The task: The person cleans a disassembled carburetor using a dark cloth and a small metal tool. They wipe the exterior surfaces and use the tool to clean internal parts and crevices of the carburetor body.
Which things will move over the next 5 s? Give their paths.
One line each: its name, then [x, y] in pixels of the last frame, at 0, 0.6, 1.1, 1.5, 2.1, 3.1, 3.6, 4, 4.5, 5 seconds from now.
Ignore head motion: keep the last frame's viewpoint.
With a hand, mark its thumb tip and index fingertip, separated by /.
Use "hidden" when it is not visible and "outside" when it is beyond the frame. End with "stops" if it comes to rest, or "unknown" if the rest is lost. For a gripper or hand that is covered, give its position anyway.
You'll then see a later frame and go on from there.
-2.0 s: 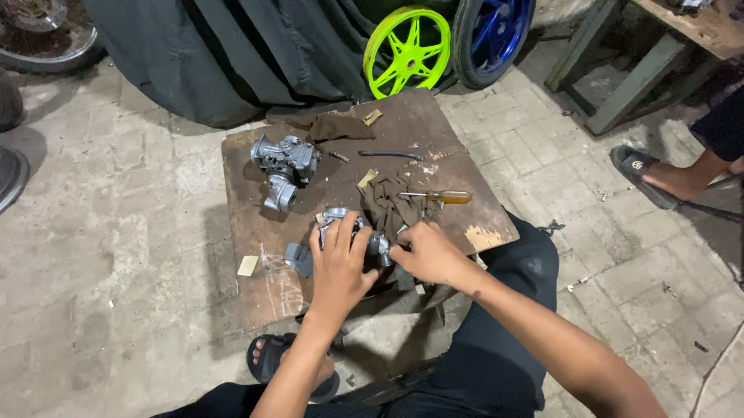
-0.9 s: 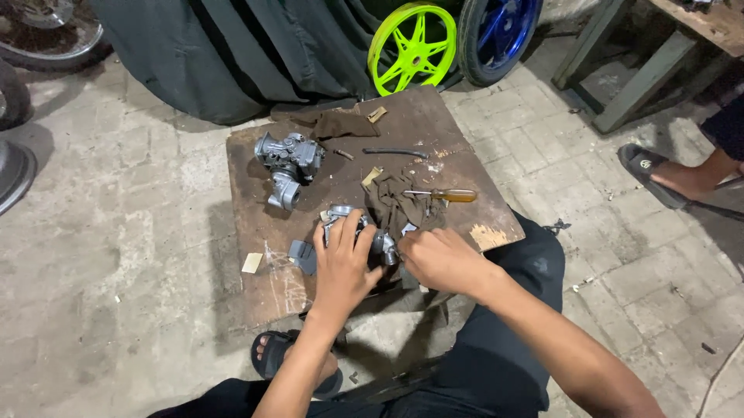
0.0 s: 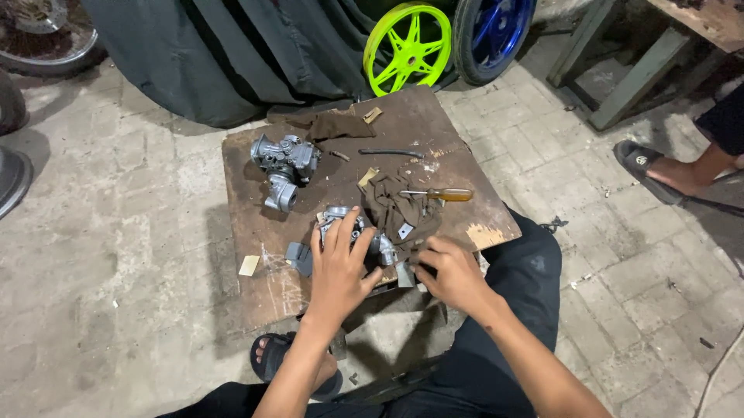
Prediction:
silver carburetor with intake elbow: [355, 235] [350, 233] [351, 234] [357, 222] [369, 204] [369, 212] stops
small folded sandpaper scrap: [414, 260] [398, 249] [398, 250] [407, 248] [434, 215] [415, 207] [416, 209] [427, 207] [418, 212] [417, 219]
left hand: [376, 267]/[373, 231] [377, 266]/[376, 234] [376, 265]/[378, 235] [391, 260]/[382, 229] [400, 227]/[385, 208] [399, 240]/[383, 209] stops
right hand: [419, 267]/[419, 264] [403, 254]/[394, 255] [403, 255]/[396, 258] [414, 251]/[410, 250] [442, 218]/[437, 208] [421, 213]/[418, 205] [422, 215]/[421, 208] [432, 213]/[431, 210] [422, 219]/[422, 215] [421, 224]/[436, 225]

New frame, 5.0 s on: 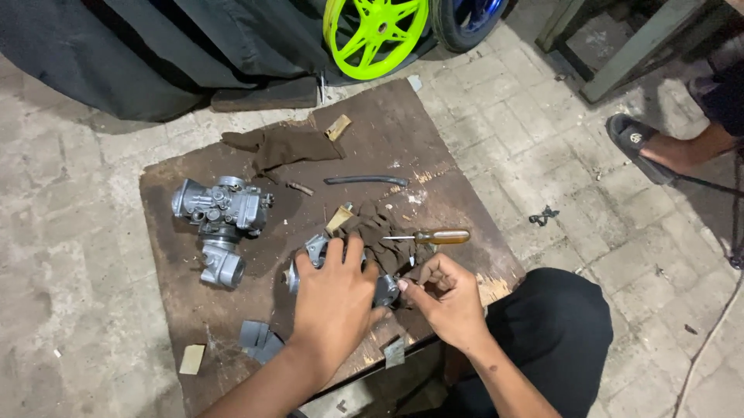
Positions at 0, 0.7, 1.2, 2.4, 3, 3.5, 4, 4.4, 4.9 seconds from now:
right hand: [403, 287]/[422, 291] [411, 293]/[421, 298] [408, 293]/[411, 292] [412, 271]/[400, 274] [406, 281]/[400, 279] [407, 280]/[400, 278] [407, 285]/[401, 281] [410, 285]/[408, 287] [409, 280]/[399, 282]

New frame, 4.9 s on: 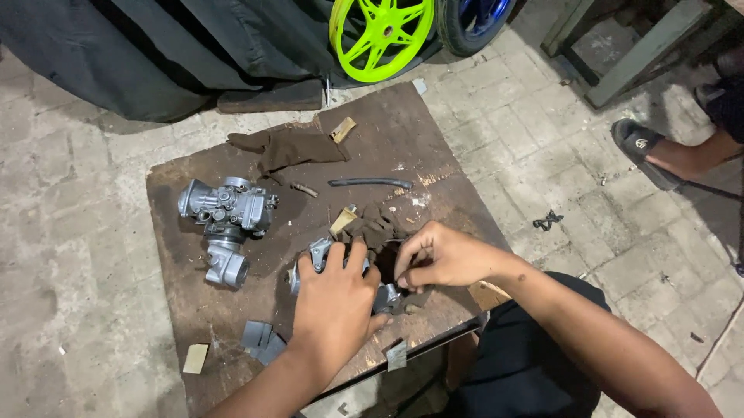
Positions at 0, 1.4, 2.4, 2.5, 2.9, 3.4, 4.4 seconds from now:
right hand: [409, 285]/[400, 288] [405, 287]/[400, 285] [407, 275]/[402, 287] [410, 277]/[408, 289] [412, 286]/[400, 284] [408, 284]/[401, 285] [415, 296]/[415, 285]

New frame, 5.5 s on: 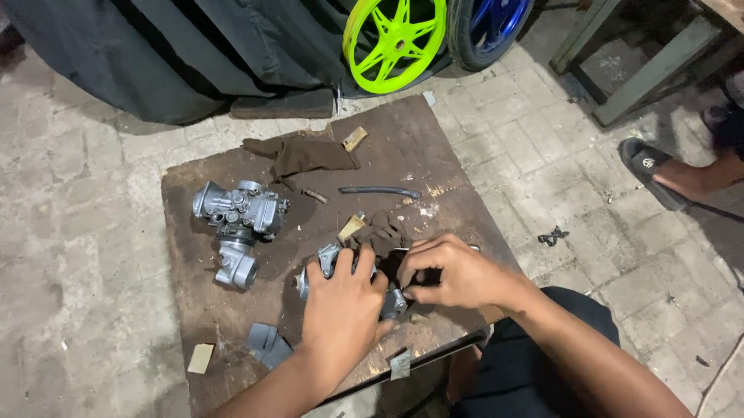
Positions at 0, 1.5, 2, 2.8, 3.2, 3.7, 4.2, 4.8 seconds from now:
silver carburetor with intake elbow: [351, 289] [346, 289] [345, 289] [345, 291] [345, 291] [345, 290] [344, 291] [342, 331]
small folded sandpaper scrap: [405, 294] [418, 287] [411, 290] [401, 297] [403, 294] [404, 297] [411, 294] [417, 286]
left hand: [384, 323]/[367, 284] [383, 323]/[366, 283] [382, 323]/[365, 285] [383, 325]/[365, 283] [384, 324]/[365, 280] [380, 323]/[365, 282] [386, 321]/[376, 261] [355, 368]/[353, 289]
right hand: [414, 296]/[405, 291] [425, 287]/[421, 284] [422, 295]/[406, 289] [411, 305]/[407, 300] [412, 299]/[409, 293] [413, 307]/[409, 299] [423, 303]/[416, 298] [424, 292]/[417, 287]

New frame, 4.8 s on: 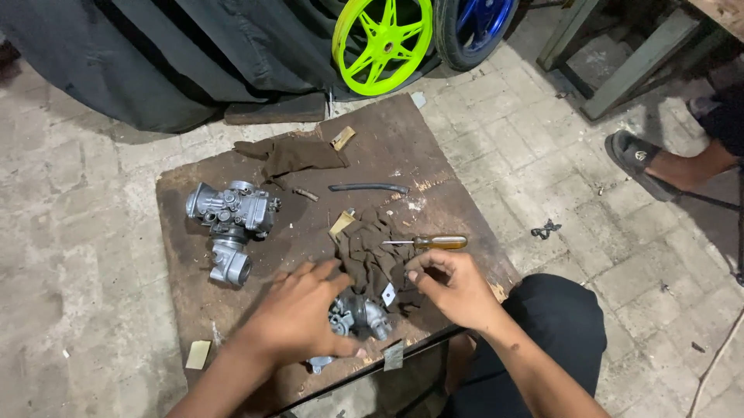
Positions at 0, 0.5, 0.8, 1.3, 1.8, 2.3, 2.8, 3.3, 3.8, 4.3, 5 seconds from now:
silver carburetor with intake elbow: [337, 318] [338, 292] [339, 279] [339, 267] stops
small folded sandpaper scrap: [408, 273] [398, 281] [387, 299] [384, 302] [381, 292] [363, 309] [362, 315] hidden hidden hidden hidden
left hand: [350, 352]/[347, 279] [345, 328]/[344, 288] [354, 305]/[348, 283] [365, 271]/[335, 239] [348, 277]/[347, 242] [348, 258]/[346, 233] [343, 258]/[345, 233] [348, 250]/[351, 231] stops
right hand: [415, 278]/[408, 275] [401, 285]/[400, 283] [395, 303]/[392, 300] [392, 318]/[384, 301] [389, 290]/[384, 286] [373, 314]/[369, 308] [371, 320]/[366, 316] [369, 298]/[363, 312] [379, 299]/[362, 317] [368, 297]/[363, 308] [369, 299]/[368, 312]

